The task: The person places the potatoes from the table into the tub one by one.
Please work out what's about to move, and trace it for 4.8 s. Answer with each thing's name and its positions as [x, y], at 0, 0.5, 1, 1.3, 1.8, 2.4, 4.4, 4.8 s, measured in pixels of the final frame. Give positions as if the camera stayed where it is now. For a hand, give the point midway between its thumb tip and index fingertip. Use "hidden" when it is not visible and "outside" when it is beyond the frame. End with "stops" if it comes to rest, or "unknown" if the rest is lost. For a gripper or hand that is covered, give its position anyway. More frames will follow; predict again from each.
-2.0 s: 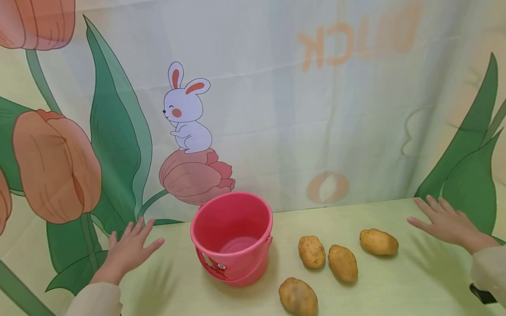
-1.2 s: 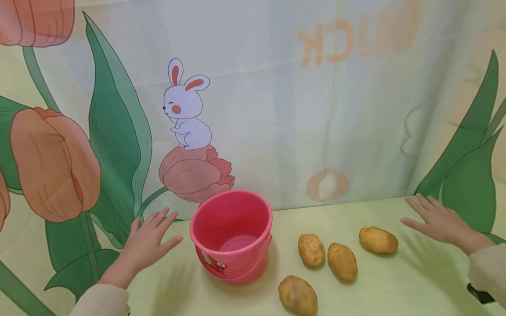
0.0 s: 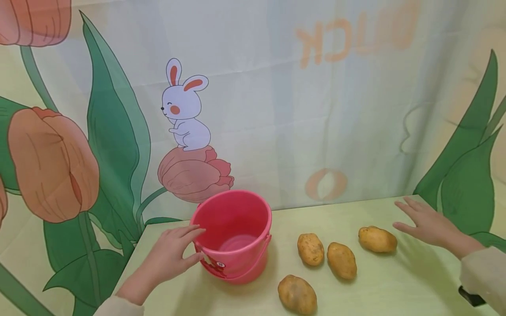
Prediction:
yellow potato: [377, 240] [377, 240] [377, 240] [377, 240] [377, 240] [377, 240] [374, 232] [371, 228]
left hand: [209, 236] [215, 242] [218, 245] stops

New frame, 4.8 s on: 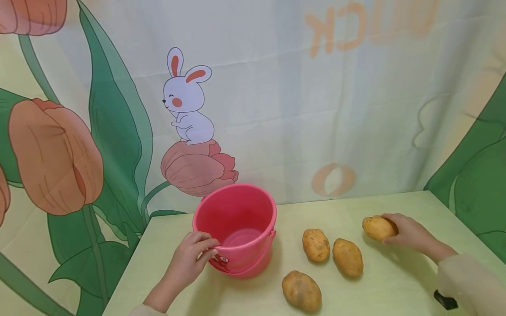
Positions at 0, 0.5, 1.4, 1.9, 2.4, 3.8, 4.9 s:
yellow potato: [379, 229] [376, 224] [372, 215] [366, 209] [361, 205] [343, 192] [324, 188]
right hand: [372, 224] [369, 220] [364, 211] [358, 205] [354, 202] [338, 188] [320, 185]

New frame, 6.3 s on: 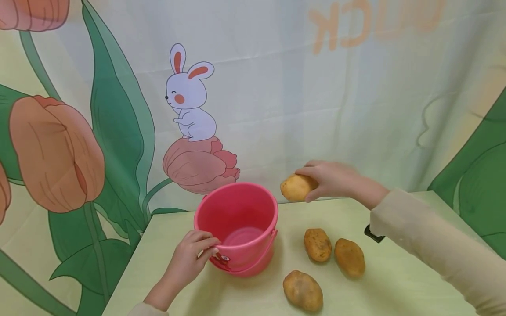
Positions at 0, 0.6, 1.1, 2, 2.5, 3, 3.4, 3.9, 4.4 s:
yellow potato: [298, 188] [286, 194] [277, 197] [262, 205] [256, 210] [250, 215] [244, 220] [240, 225] [237, 227]
right hand: [297, 185] [285, 190] [276, 193] [263, 200] [257, 206] [253, 212] [247, 216] [243, 220] [240, 221]

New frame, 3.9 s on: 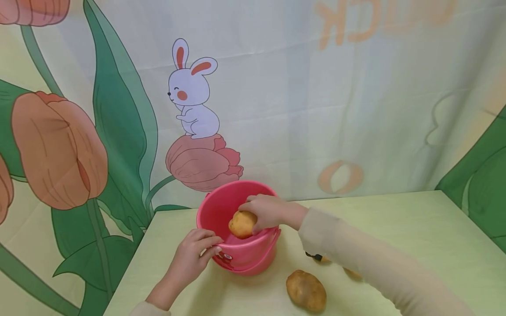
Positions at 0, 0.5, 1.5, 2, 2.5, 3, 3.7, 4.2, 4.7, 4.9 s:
yellow potato: [243, 224] [241, 226] [240, 230] [241, 231] [251, 238] stops
right hand: [246, 219] [243, 220] [242, 225] [244, 226] [243, 223] [247, 212] [266, 198] [277, 196] [289, 205] [293, 210]

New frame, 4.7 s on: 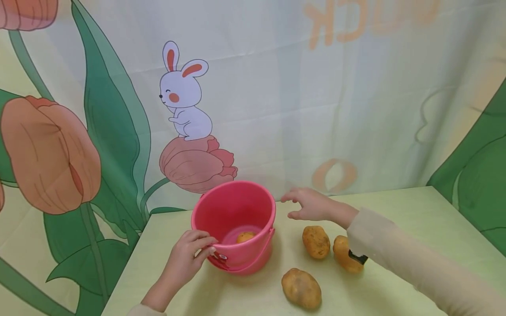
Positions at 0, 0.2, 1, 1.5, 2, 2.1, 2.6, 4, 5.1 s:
right hand: [282, 205] [287, 209] [302, 218] [309, 222] [316, 226] [319, 228] [327, 232] [338, 241] [340, 243]

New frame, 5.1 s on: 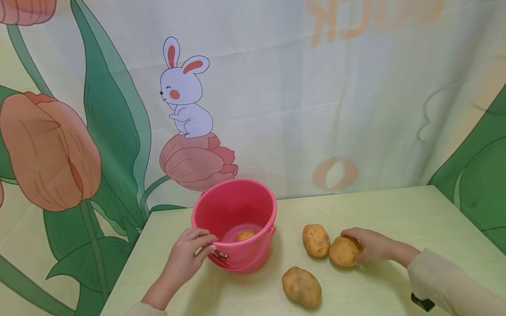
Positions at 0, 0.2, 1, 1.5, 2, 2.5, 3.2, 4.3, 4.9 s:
yellow potato: [345, 252] [346, 252] [351, 243] [350, 238] [346, 235] [341, 230] [334, 224] [327, 212] [321, 207]
right hand: [341, 241] [341, 242] [346, 234] [345, 228] [342, 226] [337, 221] [331, 216] [323, 206] [318, 200]

